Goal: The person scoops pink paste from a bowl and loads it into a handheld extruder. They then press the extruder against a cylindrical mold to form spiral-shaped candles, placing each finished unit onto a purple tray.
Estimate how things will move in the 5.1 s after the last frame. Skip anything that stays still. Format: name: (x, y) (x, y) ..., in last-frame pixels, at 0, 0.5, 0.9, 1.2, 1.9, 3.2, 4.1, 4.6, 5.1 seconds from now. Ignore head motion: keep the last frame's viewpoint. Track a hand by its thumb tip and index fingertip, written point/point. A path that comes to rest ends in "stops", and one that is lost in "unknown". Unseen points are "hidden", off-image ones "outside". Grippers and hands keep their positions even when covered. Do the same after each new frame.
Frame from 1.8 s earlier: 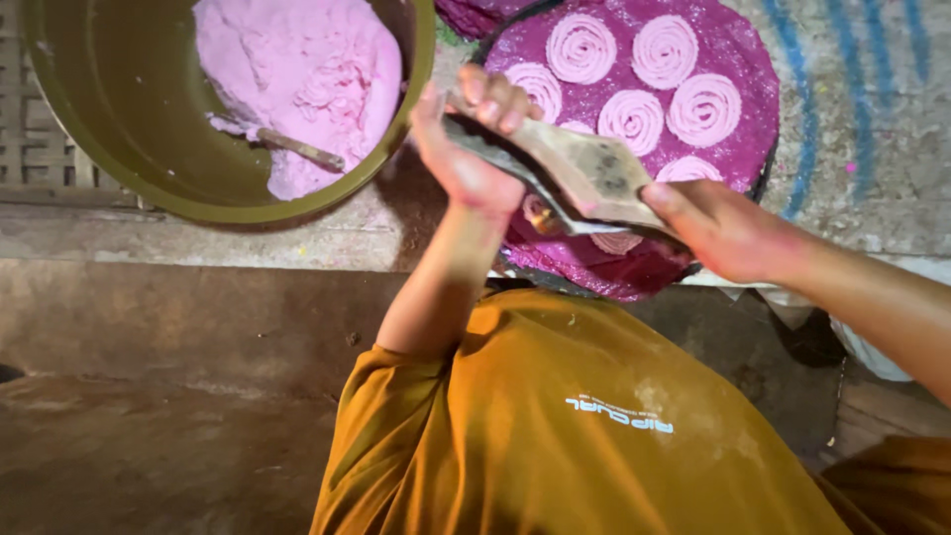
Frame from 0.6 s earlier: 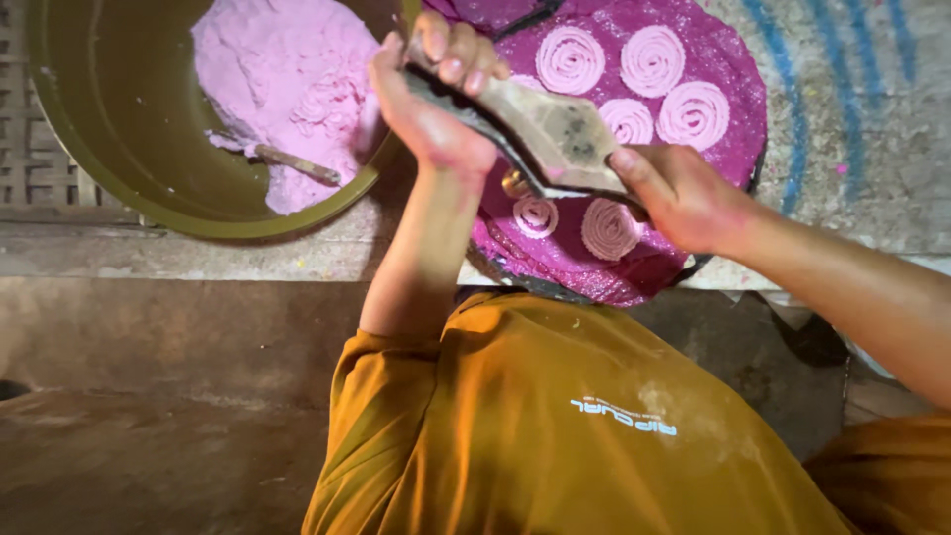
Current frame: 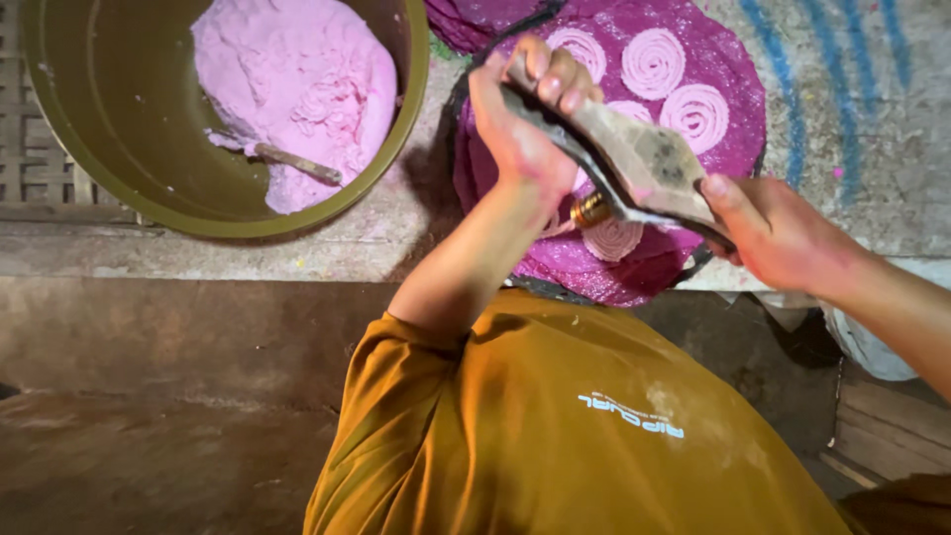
wooden hand extruder with brass nozzle: (624, 171) (590, 141) (689, 165) (685, 144) (561, 119) (647, 203) (525, 457) (531, 284) (249, 132)
left hand: (500, 55)/(531, 80) (431, 5)/(467, 34) outside/(535, 38) outside/(558, 17) outside/(440, 26) (502, 225)/(482, 130) (471, 398)/(491, 372) (466, 319)/(507, 323) (318, 200)/(307, 179)
right hand: (712, 181)/(726, 248) (680, 155)/(705, 218) (803, 192)/(783, 267) (777, 175)/(757, 242) (639, 130)/(654, 183) (668, 289)/(667, 273) (642, 525)/(663, 475) (657, 220)/(670, 215) (321, 152)/(298, 96)

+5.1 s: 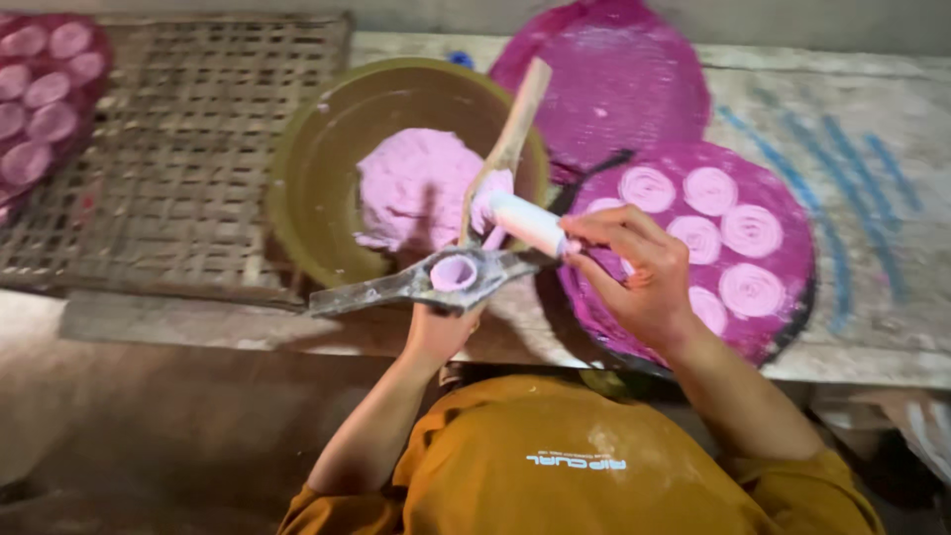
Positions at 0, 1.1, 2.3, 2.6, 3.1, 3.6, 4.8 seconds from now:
wooden hand extruder with brass nozzle: (475, 238) (274, 214) (262, 186) (263, 180) (323, 201) (297, 198) (278, 163)
small wooden spatula: (437, 262) (437, 262) (391, 246) (466, 277) (430, 219) (381, 225) (343, 142)
left hand: (492, 292)/(483, 274) (303, 236)/(270, 204) (298, 200)/(267, 177) (298, 202)/(274, 179) (332, 243)/(310, 171) (309, 230)/(286, 171) (290, 171)/(249, 122)
right hand: (563, 255)/(565, 217) (362, 252)/(339, 205) (390, 267)/(386, 247) (453, 302)/(453, 279) (410, 225)/(405, 217) (405, 240)/(383, 217) (369, 210)/(336, 165)

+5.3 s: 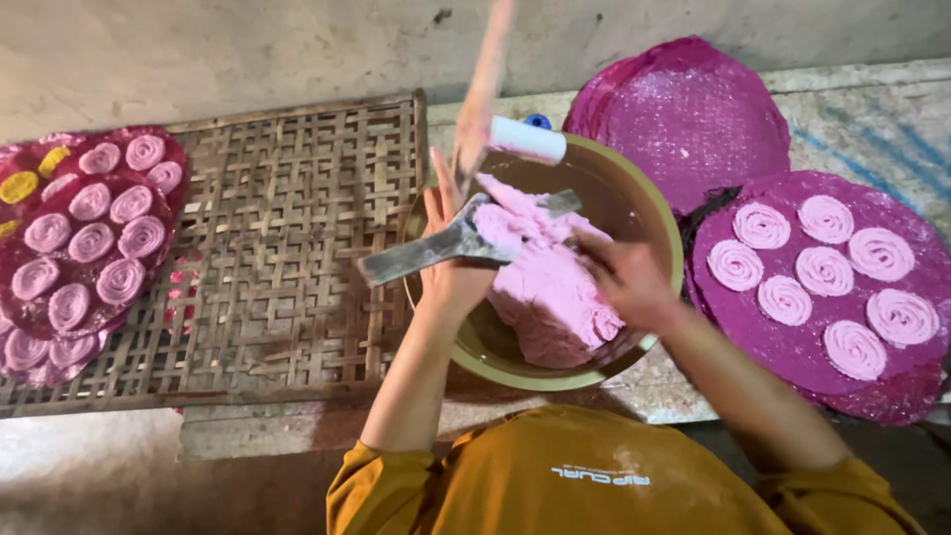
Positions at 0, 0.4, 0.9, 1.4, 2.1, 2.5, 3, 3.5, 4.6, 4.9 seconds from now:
wooden hand extruder with brass nozzle: (475, 201) (407, 164) (690, 335) (853, 403) outside outside outside outside outside outside
small wooden spatula: (550, 223) (531, 338) (562, 336) (593, 334) stops
left hand: (512, 233)/(488, 184) (430, 210)/(422, 194) (629, 392)/(645, 342) (881, 469)/(888, 420) (899, 284)/outside (878, 381)/(866, 361) (659, 247)/(652, 223) (856, 255)/(891, 257) (839, 233)/(870, 238) (842, 256)/(882, 262)
right hand: (580, 261)/(573, 233) (558, 356)/(549, 303) (862, 301)/(868, 202) (917, 449)/(929, 379) outside outside outside outside outside outside

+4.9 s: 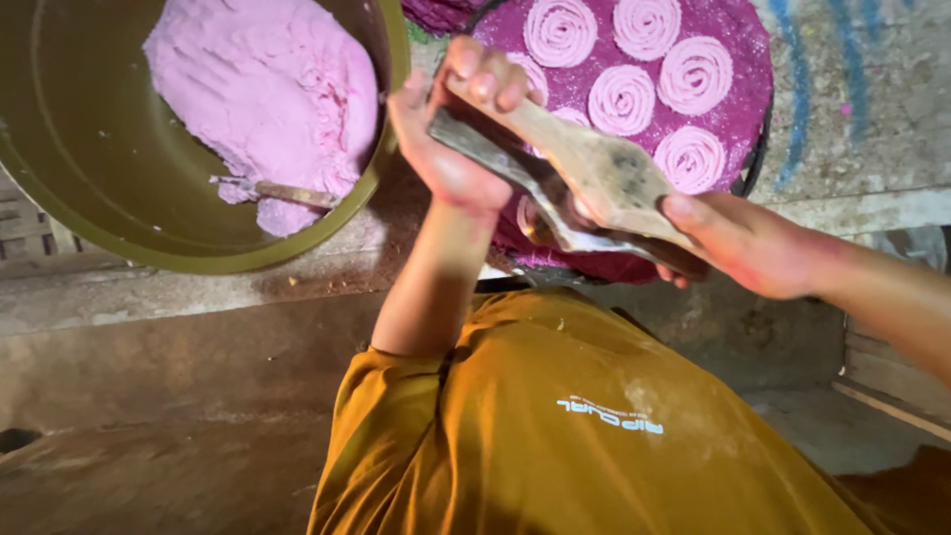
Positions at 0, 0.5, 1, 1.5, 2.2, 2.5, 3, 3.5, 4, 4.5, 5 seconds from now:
wooden hand extruder with brass nozzle: (587, 186) (573, 152) (632, 178) (542, 154) (693, 203) (700, 223) (720, 180) (774, 224) (807, 242) (833, 226) (783, 137)
left hand: (419, 76)/(461, 84) (407, 27)/(453, 41) (490, 57)/(527, 64) (379, 22)/(420, 40) (578, 54)/(618, 64) (631, 132)/(641, 143) (584, 201)/(591, 167) (543, 202)/(555, 197) (545, 219)/(571, 203) (525, 193)/(549, 175) (467, 164)/(458, 145)
right hand: (677, 196)/(659, 263) (659, 171)/(640, 220) (719, 190)/(710, 255) (629, 166)/(623, 231) (771, 233)/(742, 287) (793, 270)/(733, 293) (774, 237)/(716, 244) (833, 310)/(731, 271) (855, 332)/(747, 292) (870, 304)/(797, 242) (753, 167)/(801, 184)

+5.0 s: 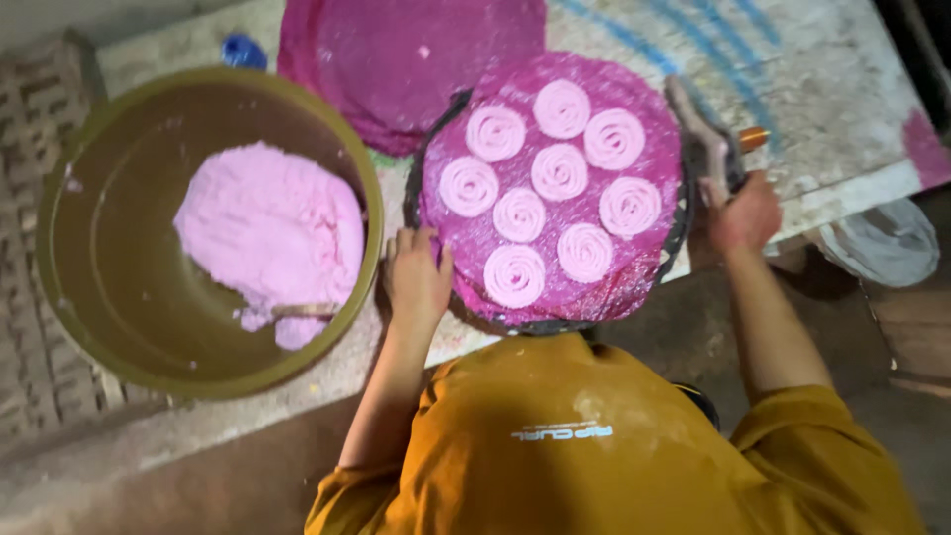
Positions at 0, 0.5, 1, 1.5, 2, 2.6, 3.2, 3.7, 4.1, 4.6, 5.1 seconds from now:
wooden hand extruder with brass nozzle: (713, 146) (755, 155) (755, 155) (755, 155) (755, 155) (755, 155) (755, 155) (753, 101) (754, 65) outside outside
purple mesh sheet with pink spirals: (553, 181) (540, 189) (605, 178) (620, 175) (746, 83) outside stops
red mesh sheet: hidden hidden (691, 271) (691, 271) (691, 271) (691, 271) (691, 271) (691, 271) (617, 154) (623, 146) (604, 109)
left hand: (449, 247)/(437, 234) (436, 263)/(418, 239) (466, 228)/(455, 228) (476, 256)/(465, 262) (551, 97)/(531, 109) outside (467, 282)/(438, 287) (524, 274)/(478, 275) (534, 174)/(502, 162) (510, 118)/(508, 110) (649, 195)/(669, 173)
right hand: (698, 176)/(746, 178) (631, 139)/(640, 133) (666, 96)/(673, 89) (677, 69)/(685, 64) outside outside (750, 205)/(786, 118) (764, 161)/(796, 111) (850, 130)/(777, 108) outside/(909, 56) outside/(932, 35)

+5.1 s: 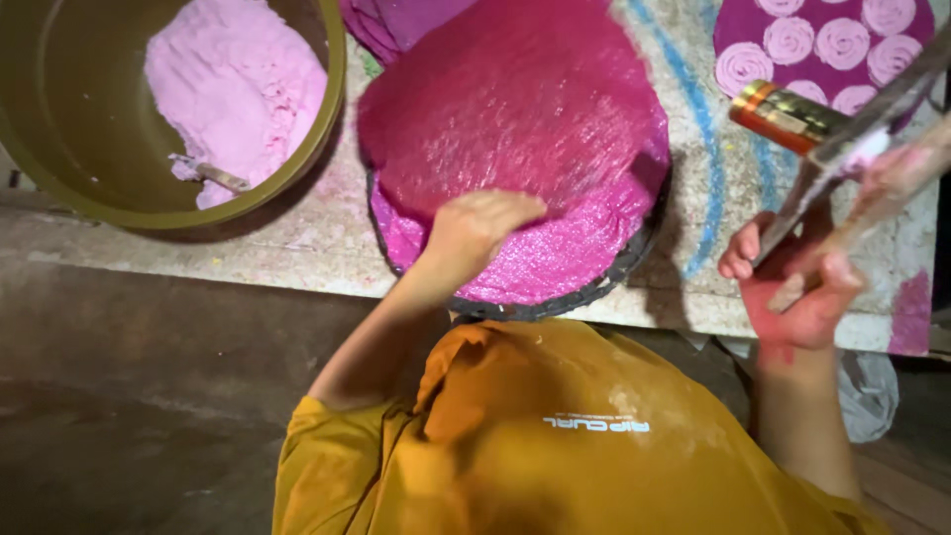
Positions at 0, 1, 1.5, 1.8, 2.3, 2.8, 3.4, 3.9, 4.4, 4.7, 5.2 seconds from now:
wooden hand extruder with brass nozzle: (862, 156) (482, 180) (443, 162) (476, 164) (465, 184) (420, 170) (476, 130) (441, 192) (532, 158) (536, 124) (533, 211)
red mesh sheet: (505, 107) (458, 101) stops
left hand: (515, 215)/(540, 204) (319, 109)/(366, 130) (291, 111)/(337, 129) (320, 118)/(361, 133) (298, 121)/(348, 138) (237, 113)/(292, 126) (306, 39)/(352, 68) (256, 122)/(307, 144) (392, 72)/(419, 96) (385, 6)/(417, 42) (390, 86)/(422, 79)
right hand: (844, 260)/(797, 197) (563, 168)/(578, 226) (517, 156)/(544, 175) (558, 153)/(606, 198) (560, 169)/(606, 219) (516, 164)/(553, 206) (561, 118)/(597, 167) (528, 186)/(563, 228) (617, 156)/(650, 215) (612, 135)/(639, 182) (630, 221)/(589, 245)

